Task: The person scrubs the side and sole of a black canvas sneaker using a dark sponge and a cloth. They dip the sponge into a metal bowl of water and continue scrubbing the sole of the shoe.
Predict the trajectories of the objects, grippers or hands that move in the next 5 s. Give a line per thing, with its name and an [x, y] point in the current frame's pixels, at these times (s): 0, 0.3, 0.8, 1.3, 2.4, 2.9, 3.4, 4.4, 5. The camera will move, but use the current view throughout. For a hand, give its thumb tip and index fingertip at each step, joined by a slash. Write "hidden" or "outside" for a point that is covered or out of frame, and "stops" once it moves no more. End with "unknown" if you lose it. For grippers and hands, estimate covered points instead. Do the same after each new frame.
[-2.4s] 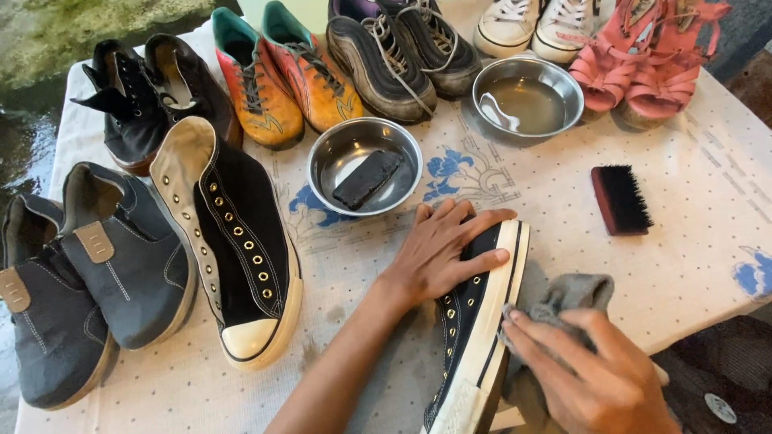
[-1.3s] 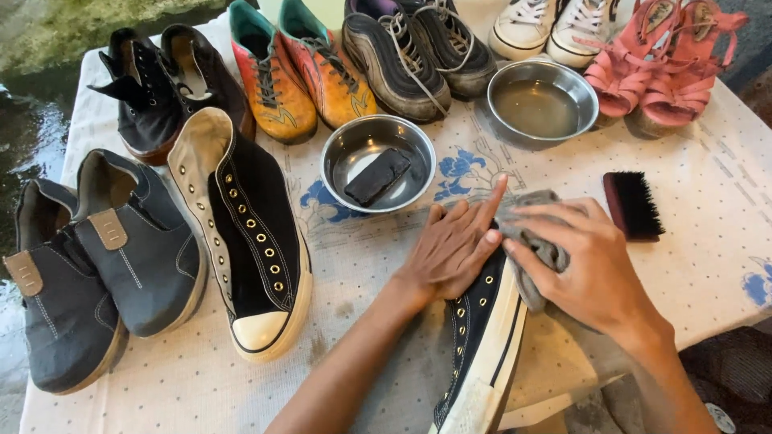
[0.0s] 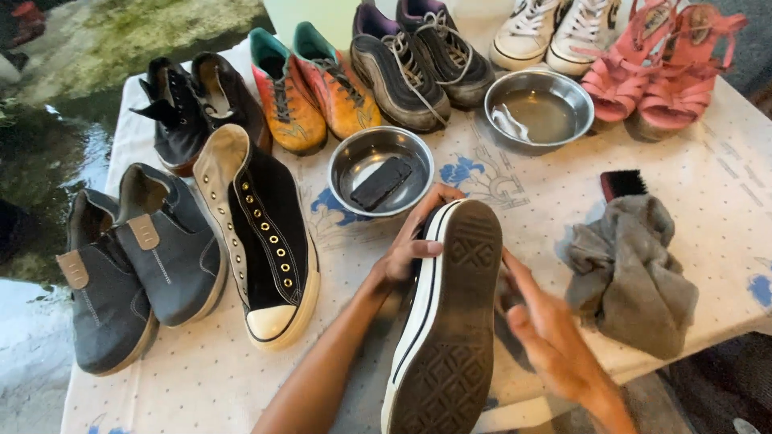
black canvas high-top sneaker: [449, 319] [449, 320] [493, 262] [482, 249] [539, 241] [474, 273] [455, 302] [458, 303] [433, 299]
left hand: [439, 246]/[463, 208] [437, 233]/[469, 187] [419, 187]/[496, 193] [413, 186]/[501, 195] [384, 202]/[503, 212] [427, 215]/[472, 225] [428, 239]/[480, 280] [432, 331]/[435, 322] [387, 352]/[411, 310]
right hand: [514, 305]/[493, 241] [475, 311]/[501, 243] [530, 278]/[538, 255] [493, 274]/[508, 251] [566, 285]/[571, 246] [559, 292]/[532, 284] unknown

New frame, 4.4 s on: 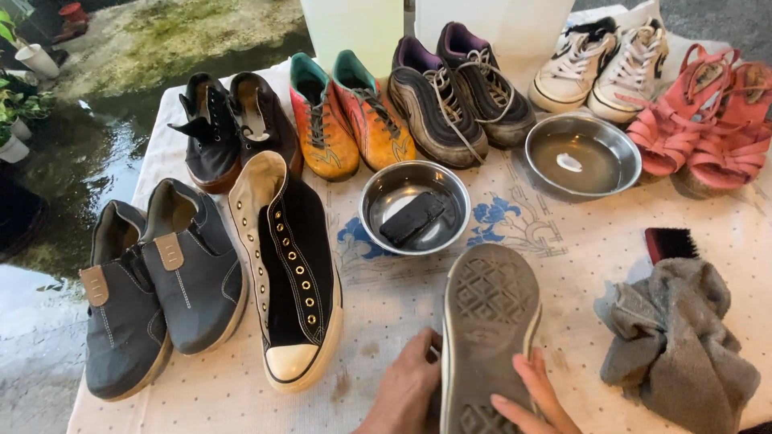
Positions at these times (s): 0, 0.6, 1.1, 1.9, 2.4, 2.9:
black canvas high-top sneaker: [489, 350] [466, 346] [472, 353] [486, 346] [483, 335] [482, 328]
dark scrubbing sponge: [413, 217] [413, 217] [413, 217] [399, 218] [409, 190] [420, 187]
left hand: [462, 381]/[463, 369] [425, 414]/[448, 362] [438, 365]/[462, 335] [440, 349]/[462, 321] [435, 330]/[450, 305] [437, 352]/[454, 302]
right hand: outside/[492, 398] [456, 432]/[458, 390] [486, 429]/[468, 400] [423, 226]/[394, 208] [422, 211]/[406, 173] [421, 211]/[419, 167]

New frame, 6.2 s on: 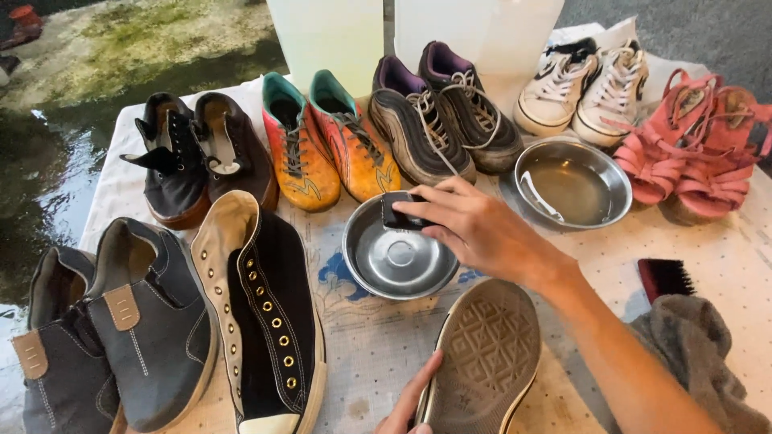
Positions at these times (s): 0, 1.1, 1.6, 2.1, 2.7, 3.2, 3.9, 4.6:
black canvas high-top sneaker: [479, 380] [496, 352] [496, 352] [497, 349] [494, 349] [495, 345] stops
dark scrubbing sponge: [408, 211] [470, 180] [440, 183] [458, 180] [563, 174] [567, 175] [576, 146] [588, 150]
left hand: [435, 412]/[437, 354] [458, 362]/[463, 306] [457, 359]/[462, 305] [457, 358]/[461, 303] [455, 360]/[459, 305] [454, 359]/[459, 304] [456, 358]/[456, 305] [452, 367]/[453, 312]
right hand: [427, 238]/[396, 211] [472, 198]/[467, 142] [440, 214]/[425, 163] [460, 198]/[449, 143] [561, 191]/[553, 163] [559, 193]/[553, 168] [572, 171]/[598, 117] [579, 171]/[607, 131]

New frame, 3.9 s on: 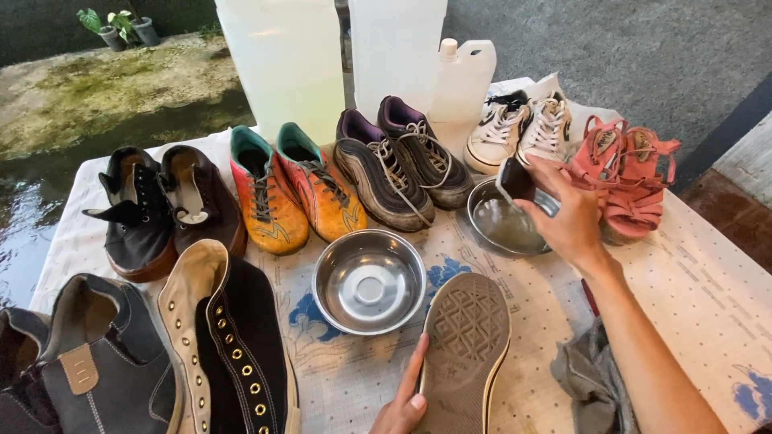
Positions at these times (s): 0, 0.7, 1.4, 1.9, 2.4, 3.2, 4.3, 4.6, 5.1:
right hand: [515, 203]/[530, 156] [520, 202]/[537, 167] [521, 202]/[537, 167] [520, 202]/[537, 166] [518, 204]/[537, 167] [518, 203]/[535, 170] [518, 203]/[535, 169] [518, 203]/[535, 168] [516, 199]/[517, 166]

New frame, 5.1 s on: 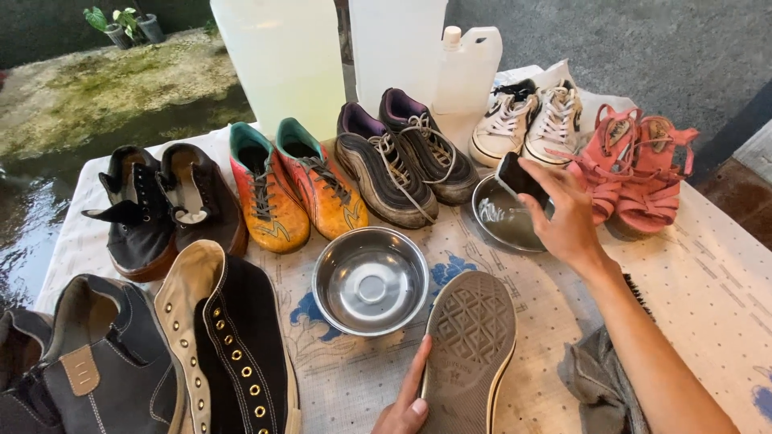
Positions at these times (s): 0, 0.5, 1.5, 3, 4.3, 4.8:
dark scrubbing sponge: [520, 178] [502, 174] [505, 174] stops
right hand: [522, 195]/[523, 160] [518, 192]/[499, 161] [524, 192]/[507, 161] [525, 191]/[508, 162] [536, 198]/[505, 163] [536, 198]/[502, 165]

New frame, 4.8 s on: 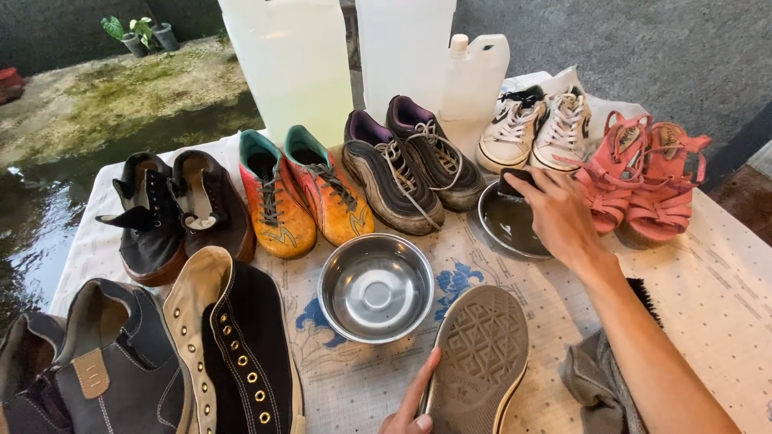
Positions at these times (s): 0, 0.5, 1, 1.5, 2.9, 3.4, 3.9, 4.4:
black canvas high-top sneaker: [474, 376] [474, 378] [472, 381] [463, 393] [471, 392] [482, 383] [481, 387] [476, 393]
dark scrubbing sponge: [516, 182] [538, 183] [529, 205] [490, 326] [485, 332] [495, 301] [494, 307] [490, 335]
left hand: [431, 410]/[432, 354] [430, 411]/[434, 352] [434, 406]/[433, 346] [435, 406]/[435, 348] [440, 413]/[442, 360] [444, 416]/[443, 361] [449, 418]/[447, 362] [441, 417]/[441, 358]
right hand: [543, 206]/[508, 172] [538, 196]/[533, 161] [528, 207]/[526, 160] [464, 354]/[465, 289] [466, 359]/[461, 298] [468, 332]/[473, 276] [473, 335]/[473, 282] [474, 361]/[469, 296]

